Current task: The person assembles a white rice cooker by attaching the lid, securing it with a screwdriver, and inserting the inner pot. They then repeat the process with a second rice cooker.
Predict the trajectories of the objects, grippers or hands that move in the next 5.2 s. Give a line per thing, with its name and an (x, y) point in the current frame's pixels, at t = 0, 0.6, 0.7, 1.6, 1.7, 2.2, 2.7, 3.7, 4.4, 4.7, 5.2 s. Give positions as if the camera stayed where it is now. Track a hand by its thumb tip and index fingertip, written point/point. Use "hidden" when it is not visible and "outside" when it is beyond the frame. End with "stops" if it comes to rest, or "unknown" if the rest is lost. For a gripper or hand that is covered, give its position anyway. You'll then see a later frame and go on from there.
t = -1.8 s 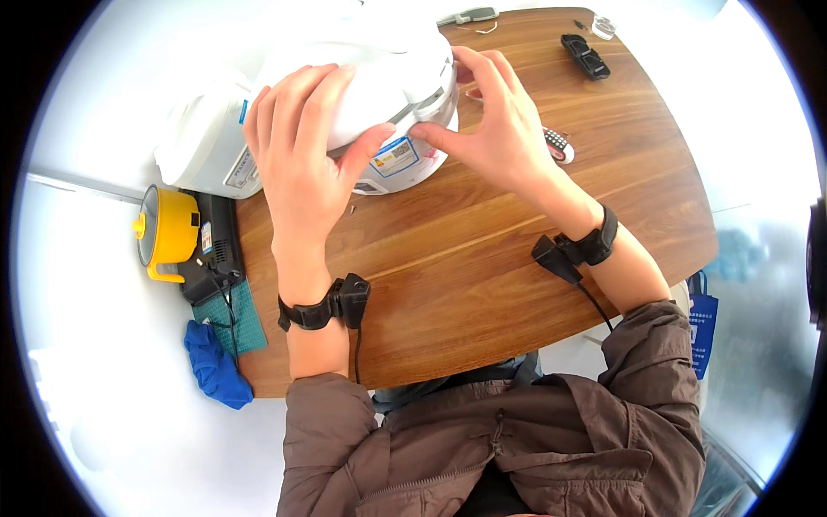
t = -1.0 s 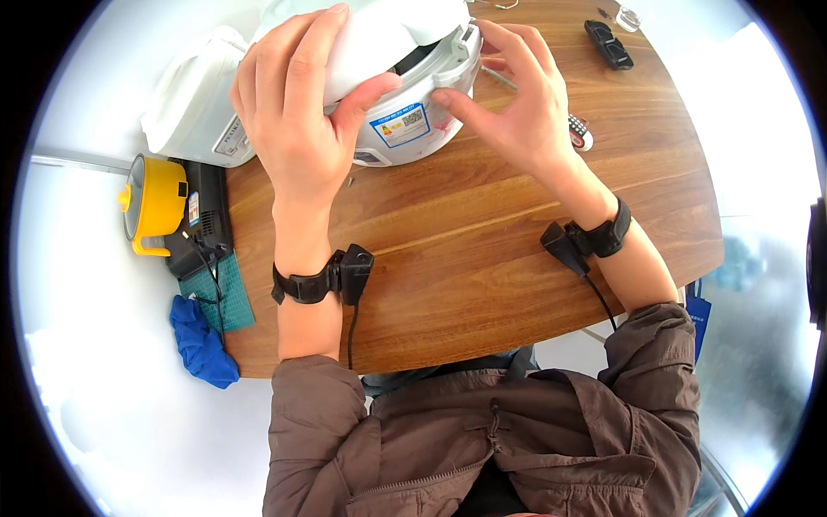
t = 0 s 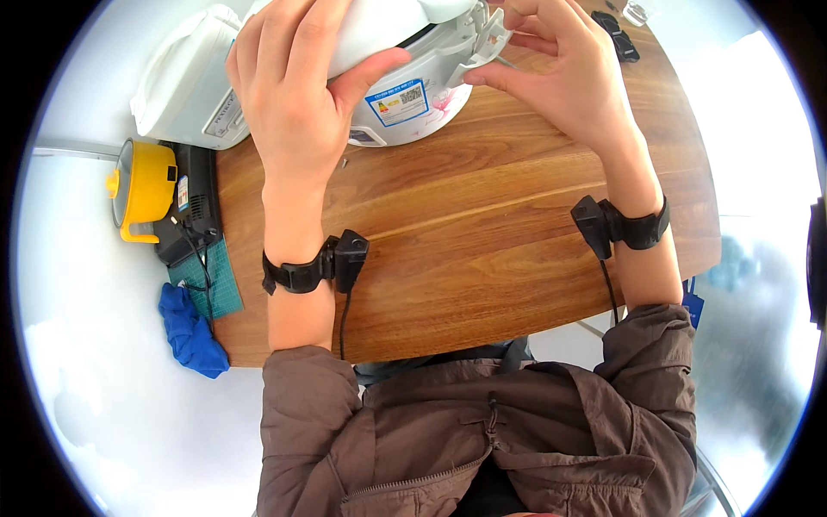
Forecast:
white rice cooker lid: (368, 23) (374, 17) (373, 18) (379, 1) (385, 1) (389, 9) (384, 3) outside (370, 0) outside outside
white plastic hinge cover: (483, 49) (483, 54) (484, 54) (475, 64) stops
left hand: (418, 48)/outside (407, 57)/outside (408, 59)/outside (408, 67)/outside (407, 68)/outside (409, 74)/outside (408, 69)/outside (386, 69)/(395, 23) (364, 65)/(385, 29) (363, 67)/(373, 33) (369, 65)/(385, 30)
right hand: (478, 65)/(505, 17) (489, 43)/(514, 20) (486, 35)/(500, 9) (500, 1)/(475, 0) (499, 4)/(477, 1) (494, 10)/(481, 1) (494, 9)/outside (519, 19)/outside outside outside outside

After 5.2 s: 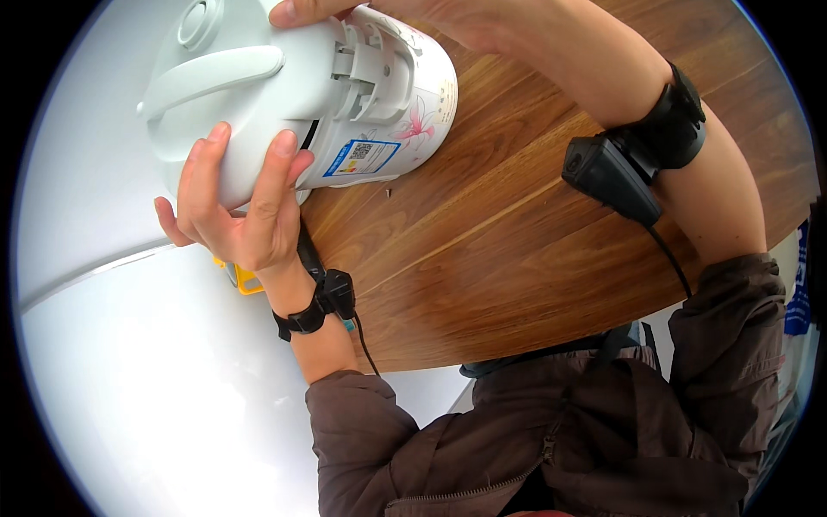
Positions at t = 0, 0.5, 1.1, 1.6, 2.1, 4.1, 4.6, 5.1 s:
white rice cooker lid: (235, 90) (221, 98) (205, 104) (214, 151) (160, 37) hidden hidden (191, 165)
round white steam vent cap: (198, 23) (181, 19) hidden hidden hidden hidden hidden hidden
left hand: (312, 148)/(288, 130) (308, 146)/(298, 134) (292, 152)/(126, 235) (180, 193)/(117, 178) (278, 183)/(108, 211) unknown
right hand: (271, 15)/(297, 8) (287, 12)/outside (306, 4)/outside outside unknown

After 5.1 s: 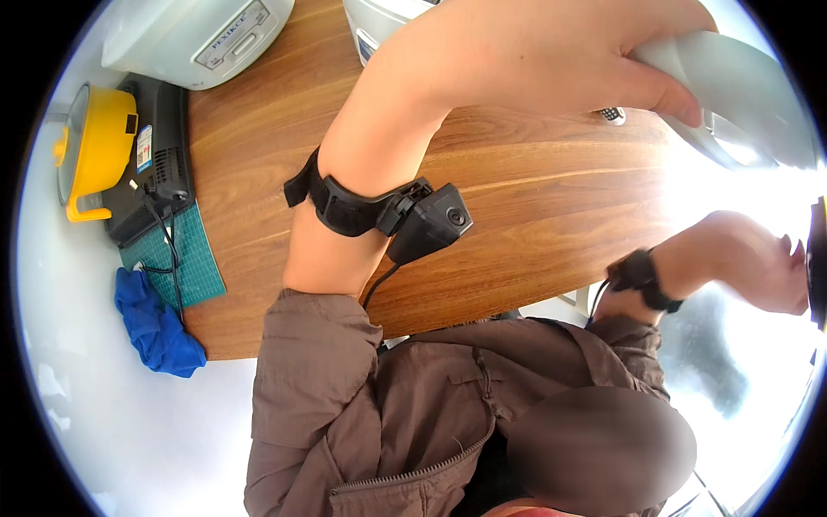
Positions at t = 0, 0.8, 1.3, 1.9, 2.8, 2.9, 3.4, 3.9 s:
white rice cooker lid: (730, 97) (752, 82) (728, 66) outside hidden hidden hidden hidden
round white steam vent cap: hidden hidden hidden (546, 135) (681, 1) outside outside hidden
small white steam valve insert: hidden hidden hidden hidden outside outside outside (570, 31)
left hand: (697, 116)/(696, 60) (738, 103)/(733, 32) unknown
right hand: (797, 250)/(803, 248) (395, 352)/(377, 340) (404, 366)/(387, 357) (540, 140)/(548, 119) unknown

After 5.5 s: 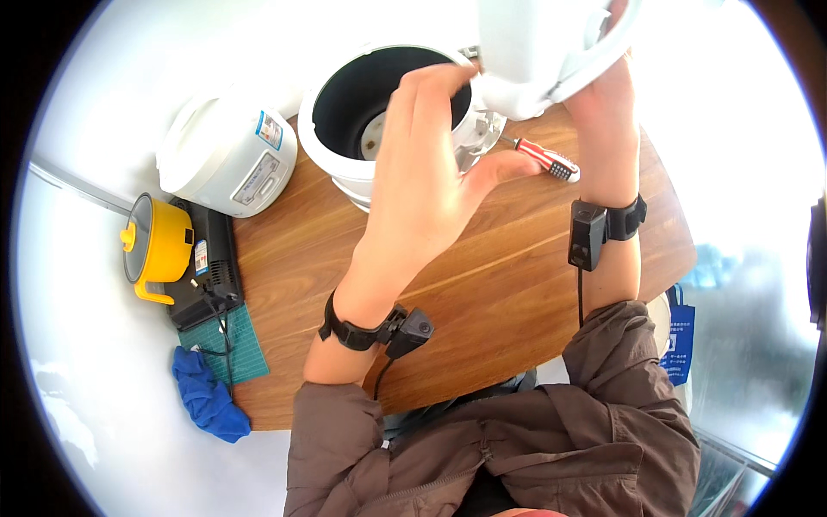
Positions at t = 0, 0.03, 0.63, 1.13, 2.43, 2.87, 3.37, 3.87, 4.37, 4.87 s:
white rice cooker lid: (543, 45) (558, 47) (536, 65) (497, 71) (565, 94) (487, 88) (414, 72) (394, 71) (395, 87) (639, 79)
white plastic hinge cover: (486, 132) (486, 132) (493, 129) (521, 158) (515, 230) stops
left hand: (525, 165)/(491, 93) (508, 160)/(487, 102) (482, 157)/(487, 151) (507, 192)/(519, 183) (526, 154)/(537, 137) (482, 152)/(480, 126) (484, 156)/(445, 122) (479, 150)/(445, 124) (497, 138)/(450, 127) (515, 143)/(480, 126)
right hand: (604, 4)/outside (606, 3)/outside outside outside (570, 6)/(519, 8) outside outside outside outside outside

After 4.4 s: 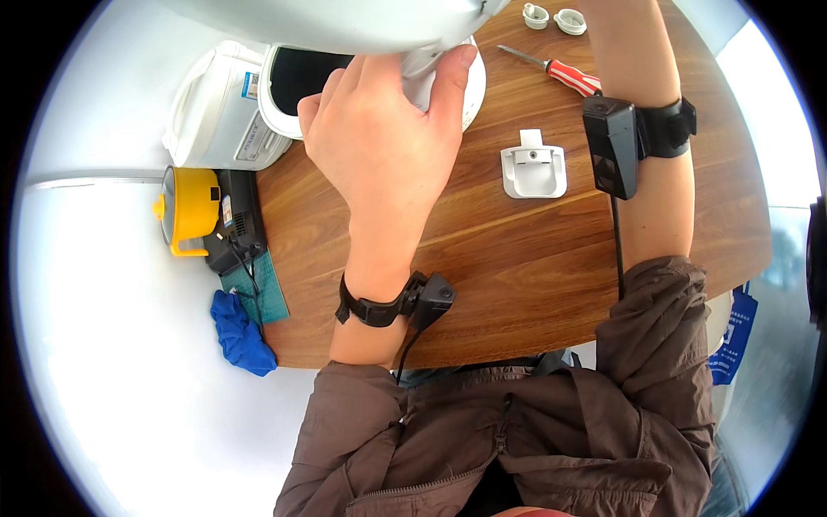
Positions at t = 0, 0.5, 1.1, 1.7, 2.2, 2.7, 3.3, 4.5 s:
white rice cooker lid: (349, 21) outside hidden hidden outside (378, 61) (337, 79) (330, 93)
white rice cooker body with flower print: (368, 84) (368, 84) (368, 84) (368, 84) (368, 84) (311, 132) (381, 127) (378, 128)
left hand: (472, 56)/(412, 52) (504, 61)/(444, 44) (488, 71)/(438, 41) (486, 70)/(442, 31) (473, 82)/(448, 73) (427, 92)/(329, 77) (391, 110)/(350, 90) (344, 102)/(259, 105)

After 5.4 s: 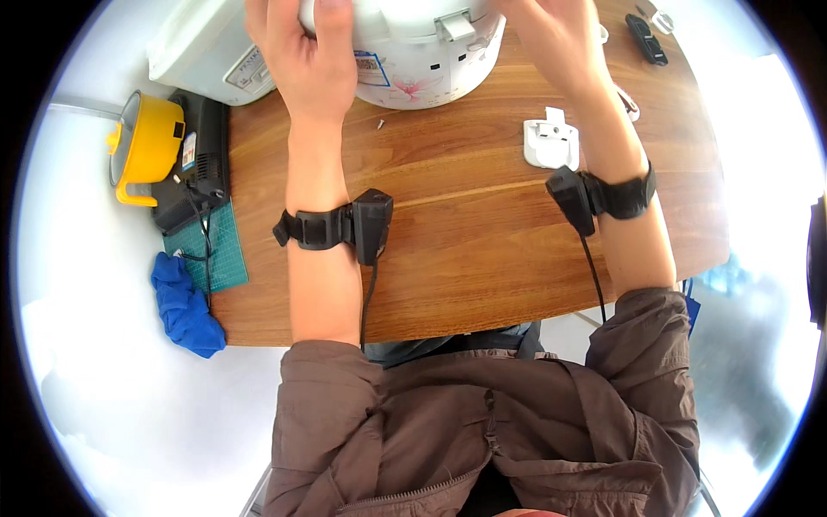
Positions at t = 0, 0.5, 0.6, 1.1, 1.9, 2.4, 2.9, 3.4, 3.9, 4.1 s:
white rice cooker lid: (401, 13) (413, 33) (412, 30) (414, 28) (414, 13) (411, 8) (411, 1) outside outside outside
white rice cooker body with flower print: (413, 62) (425, 68) (425, 68) (425, 68) (448, 66) (451, 64) (456, 58) (456, 58) (457, 43) (430, 47)
left hand: outside outside outside outside (439, 22)/outside (425, 27)/outside (426, 32)/outside (424, 23)/outside (453, 7)/outside (408, 23)/outside
right hand: outside (473, 27)/outside (473, 28)/outside (469, 25)/outside (500, 18)/outside (498, 7)/outside (507, 11)/outside (507, 7)/outside outside outside

